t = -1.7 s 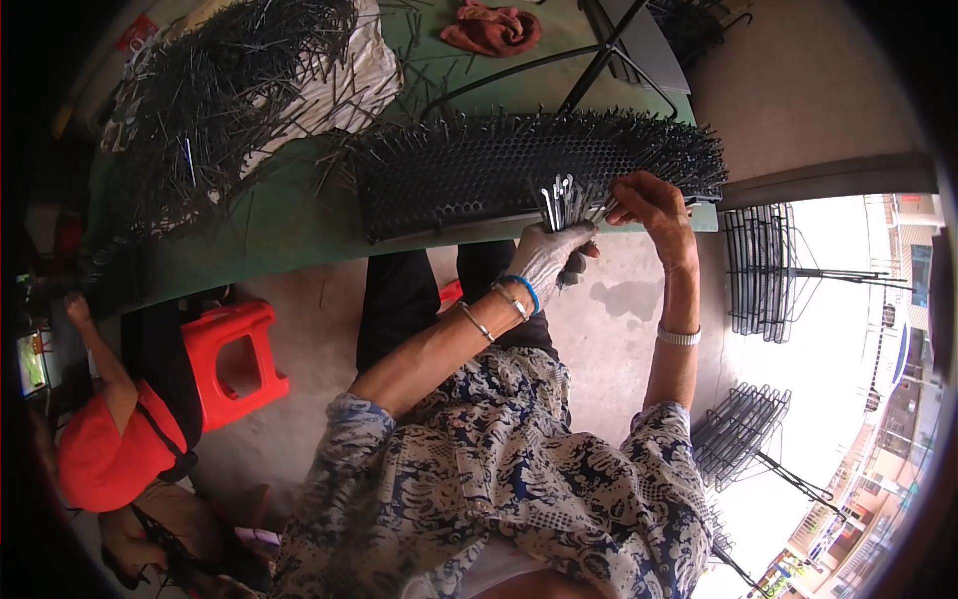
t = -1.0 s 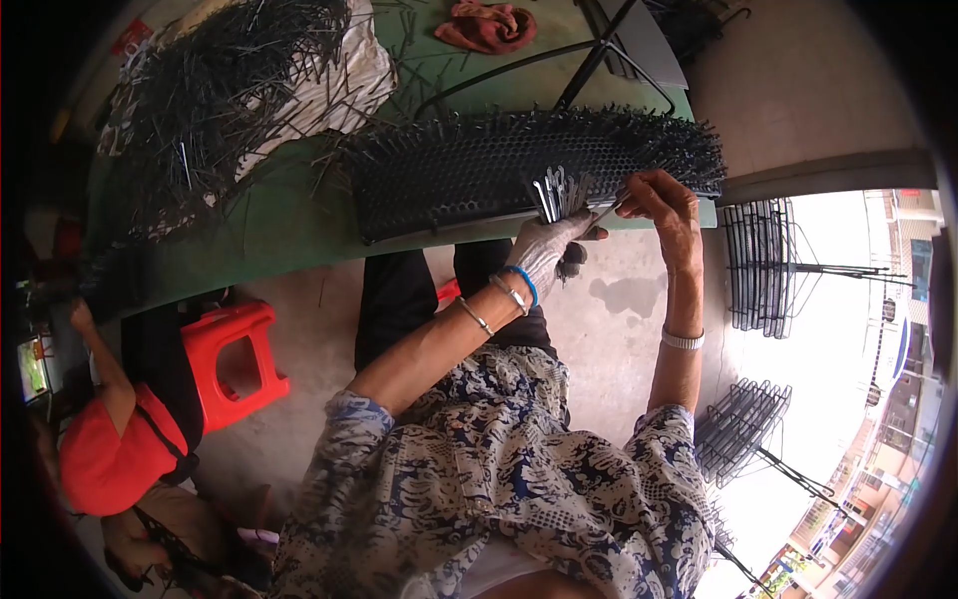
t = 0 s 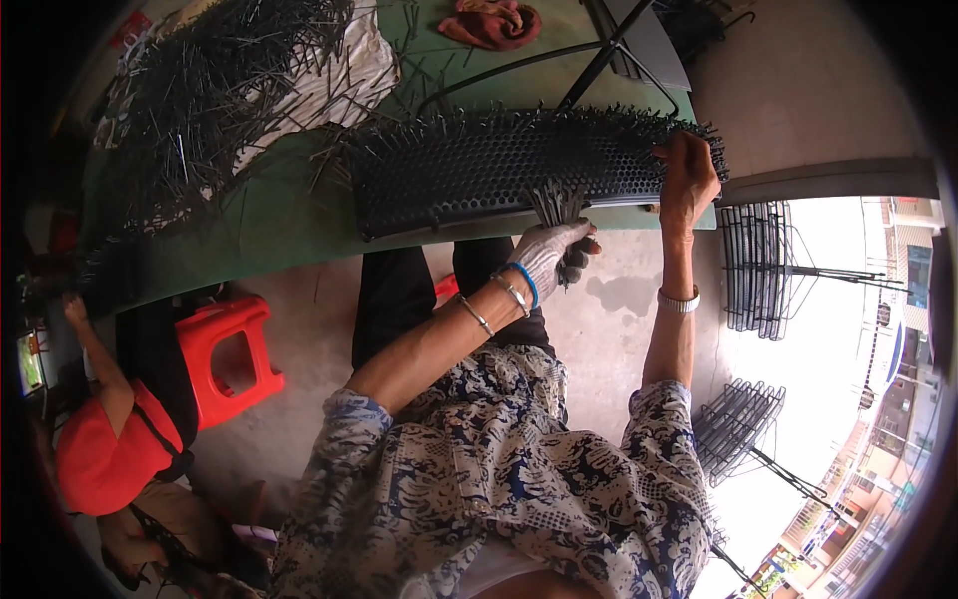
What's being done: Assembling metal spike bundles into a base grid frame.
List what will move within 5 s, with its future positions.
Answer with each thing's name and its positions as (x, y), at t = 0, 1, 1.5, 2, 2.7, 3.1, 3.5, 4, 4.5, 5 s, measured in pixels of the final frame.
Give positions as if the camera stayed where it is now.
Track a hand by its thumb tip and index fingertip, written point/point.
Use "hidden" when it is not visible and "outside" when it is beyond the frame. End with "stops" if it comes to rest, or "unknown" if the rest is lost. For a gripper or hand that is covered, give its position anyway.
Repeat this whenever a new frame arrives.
right hand: (680, 138)/(677, 135) (665, 132)/(662, 131) (648, 126)/(650, 126) (649, 138)/(651, 134) (649, 143)/(654, 129) (646, 134)/(651, 126) (645, 147)/(648, 141) (614, 191)/(606, 190) (650, 190)/(644, 192) (693, 163)/(691, 160)

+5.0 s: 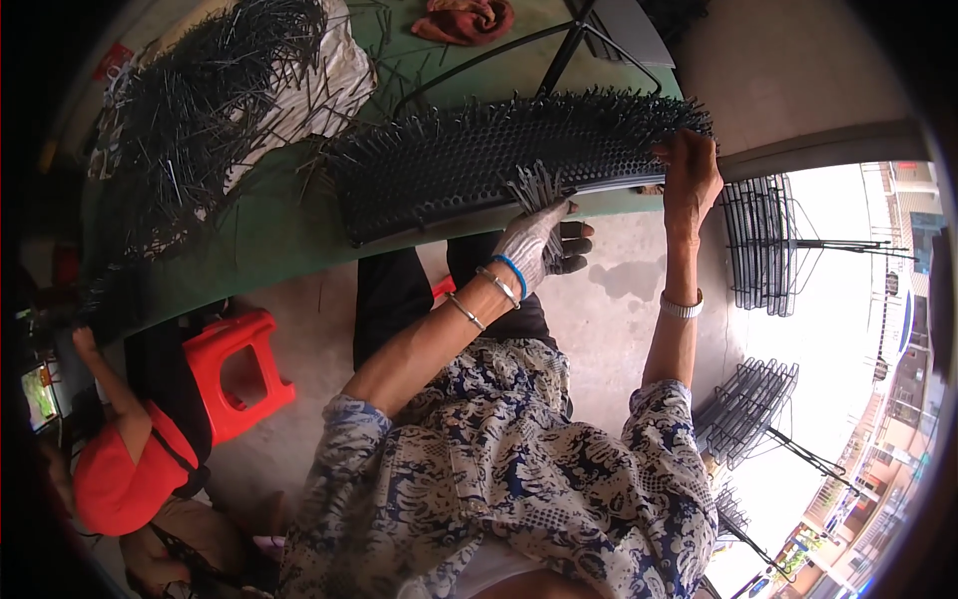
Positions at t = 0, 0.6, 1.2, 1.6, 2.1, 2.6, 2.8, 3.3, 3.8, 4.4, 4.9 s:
right hand: (681, 139)/(680, 137) (679, 138)/(674, 135) (668, 134)/(660, 130) (658, 134)/(654, 129) (658, 135)/(660, 126) (659, 132)/(659, 124) (658, 129)/(659, 125) (662, 132)/(662, 128) (613, 170)/(609, 160) (689, 173)/(685, 170) (679, 157)/(679, 151)

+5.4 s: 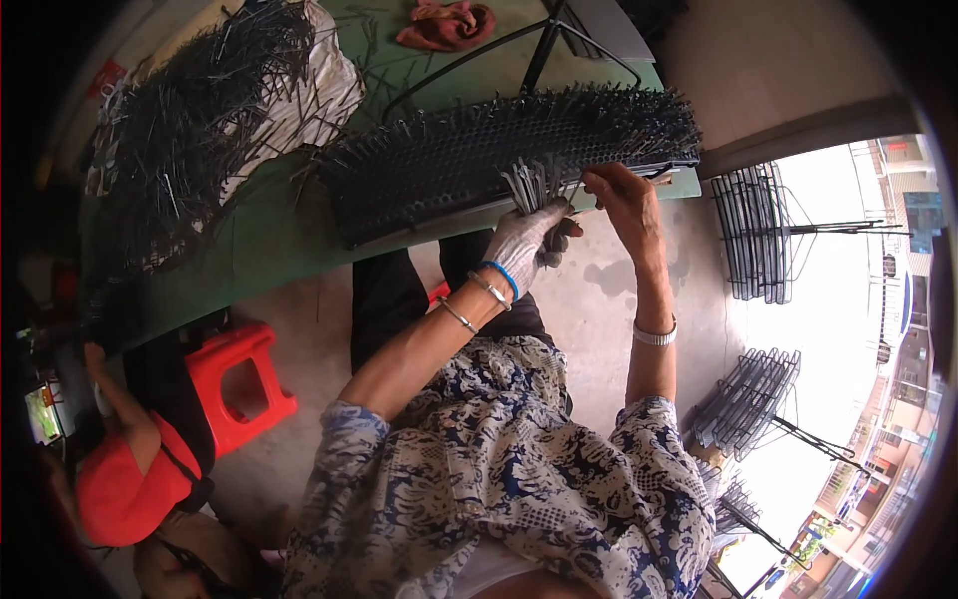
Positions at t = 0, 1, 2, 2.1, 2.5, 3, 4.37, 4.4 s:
bundle of metal spikes: (536, 195) (533, 195) (537, 194) (534, 193) (516, 191) (514, 194) (529, 192) (530, 191)
left hand: (559, 202)/(567, 212) (554, 201)/(562, 210) (558, 205)/(563, 214) (558, 205)/(562, 214) (541, 192)/(554, 204) (537, 194)/(548, 200) (554, 198)/(556, 212) (555, 198)/(557, 212)
right hand: (601, 174)/(601, 172) (652, 140)/(655, 141) (587, 167)/(576, 175) (587, 167)/(577, 174) (616, 157)/(610, 159) (633, 115)/(632, 114) (612, 99)/(616, 96) (612, 98)/(616, 95)

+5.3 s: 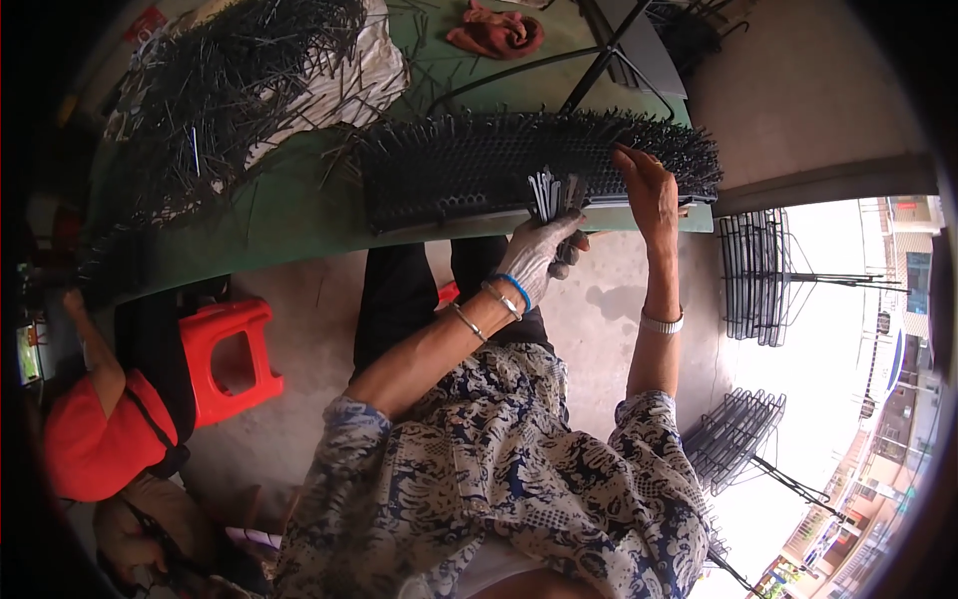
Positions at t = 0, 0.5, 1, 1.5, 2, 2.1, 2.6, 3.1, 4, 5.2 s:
right hand: (622, 157)/(623, 150) (599, 187)/(590, 193) (613, 183)/(602, 185) (673, 150)/(668, 149) (673, 147)/(669, 145) (671, 147)/(667, 145) (651, 140)/(653, 133) (646, 146)/(651, 137) (644, 134)/(644, 129) (606, 196)/(597, 189)

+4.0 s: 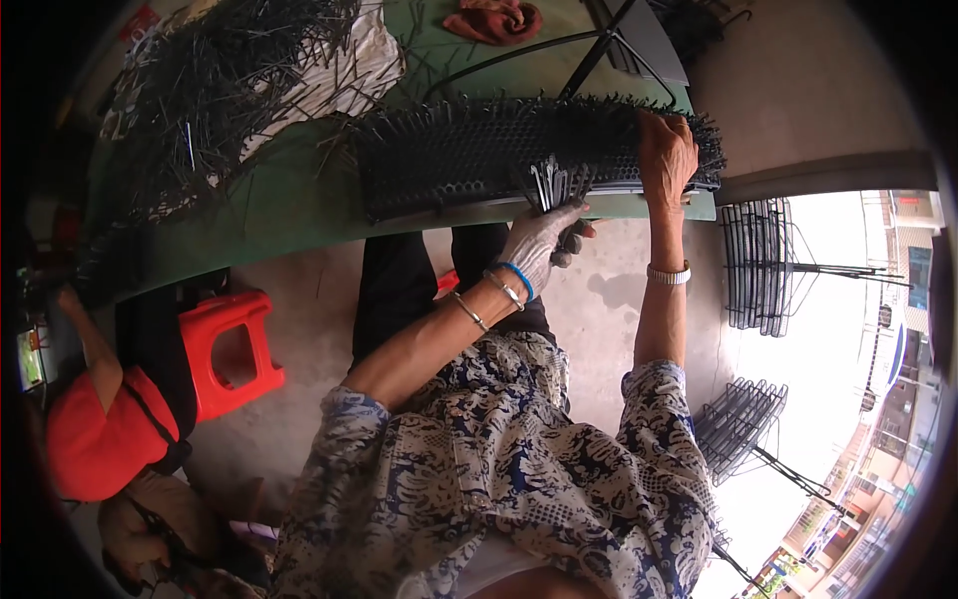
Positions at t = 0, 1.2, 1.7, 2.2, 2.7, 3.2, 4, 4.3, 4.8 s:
right hand: (644, 120)/(644, 116) (605, 182)/(595, 175) (615, 192)/(607, 193) (694, 157)/(689, 154) (686, 151)/(680, 149) (683, 146)/(679, 145) (680, 136)/(678, 136) stops

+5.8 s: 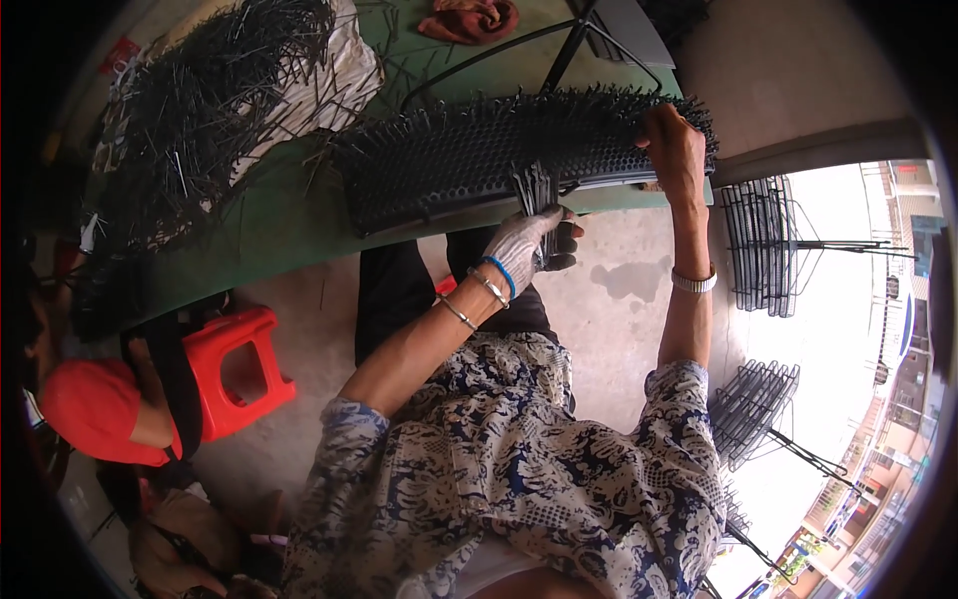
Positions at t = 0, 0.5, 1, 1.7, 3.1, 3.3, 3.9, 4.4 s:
right hand: (651, 117)/(651, 121) (657, 120)/(652, 123) (640, 123)/(638, 122) (650, 140)/(649, 127) (655, 141)/(655, 126) (651, 144)/(650, 129) (648, 142)/(648, 123) (643, 133)/(646, 126)

